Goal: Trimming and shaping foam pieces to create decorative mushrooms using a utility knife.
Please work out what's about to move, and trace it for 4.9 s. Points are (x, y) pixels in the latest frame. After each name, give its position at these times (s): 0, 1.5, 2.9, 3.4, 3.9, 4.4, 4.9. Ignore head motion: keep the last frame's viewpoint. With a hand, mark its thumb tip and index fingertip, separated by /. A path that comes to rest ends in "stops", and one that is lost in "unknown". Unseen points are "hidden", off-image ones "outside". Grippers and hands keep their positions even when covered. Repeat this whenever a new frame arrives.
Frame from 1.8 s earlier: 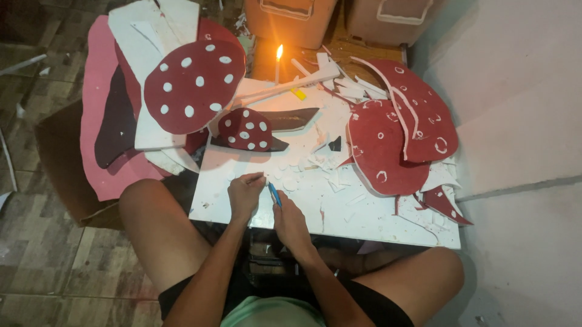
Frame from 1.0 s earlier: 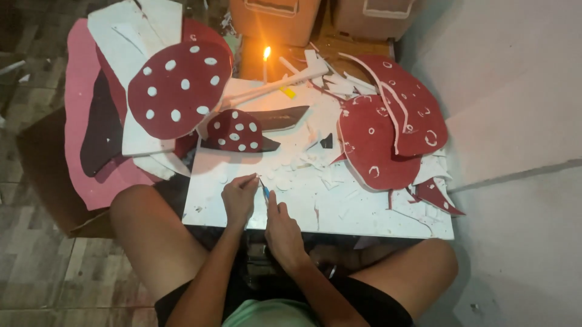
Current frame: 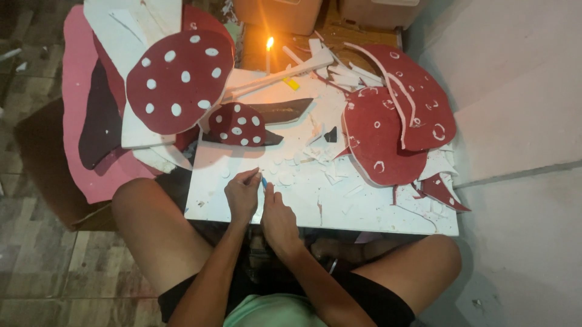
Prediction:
blue utility knife: (265, 183) (267, 188) (265, 186) (287, 198) (261, 192) stops
left hand: (258, 174)/(257, 170) (258, 174)/(257, 169) (257, 174)/(256, 169) (259, 174)/(255, 168) (249, 176)/(241, 171) (248, 178)/(243, 176) (252, 183)/(249, 176)
right hand: (271, 211)/(271, 186) (274, 215)/(274, 192) (269, 208)/(271, 190) (292, 220)/(296, 200) (263, 205)/(265, 189) (261, 203)/(263, 187) (267, 206)/(267, 190)

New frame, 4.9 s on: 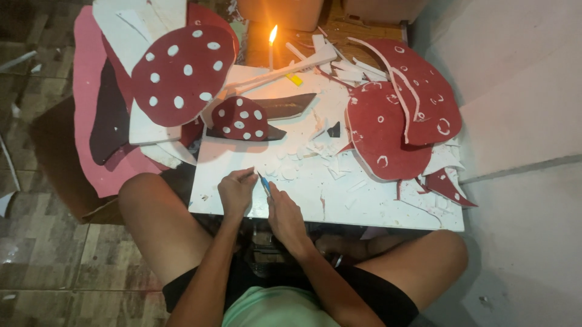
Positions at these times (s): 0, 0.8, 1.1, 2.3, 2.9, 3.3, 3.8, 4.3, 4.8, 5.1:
blue utility knife: (266, 185) (260, 183) (258, 179) (261, 187) (258, 180) (264, 192) (328, 187) (312, 180) (342, 186) (339, 186)
left hand: (256, 178)/(252, 170) (255, 176)/(254, 170) (254, 174)/(253, 169) (254, 174)/(253, 170) (254, 173)/(252, 169) (255, 173)/(253, 169) (259, 177)/(255, 169) (282, 171)/(273, 158) (307, 155)/(305, 144) (290, 164)/(288, 163)
right hand: (270, 199)/(270, 184) (267, 211)/(267, 185) (266, 206)/(265, 182) (271, 213)/(269, 188) (264, 203)/(264, 183) (273, 218)/(273, 193) (328, 198)/(333, 183) (313, 191)/(318, 180) (339, 197)/(344, 189) (337, 197)/(343, 189)

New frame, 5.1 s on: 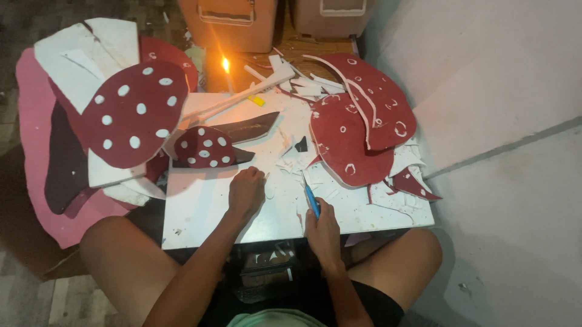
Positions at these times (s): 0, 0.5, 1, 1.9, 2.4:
blue utility knife: (311, 199) (291, 192) (289, 184) (287, 189) (287, 189)
left hand: (263, 182)/(261, 182) (261, 189)/(254, 175) (251, 192)/(244, 177) (247, 207)/(244, 195) (242, 221)/(234, 233)
right hand: (312, 209)/(317, 200) (294, 206)/(300, 193) (291, 196)/(297, 185) (220, 64)/(226, 71) (279, 82)/(280, 84)

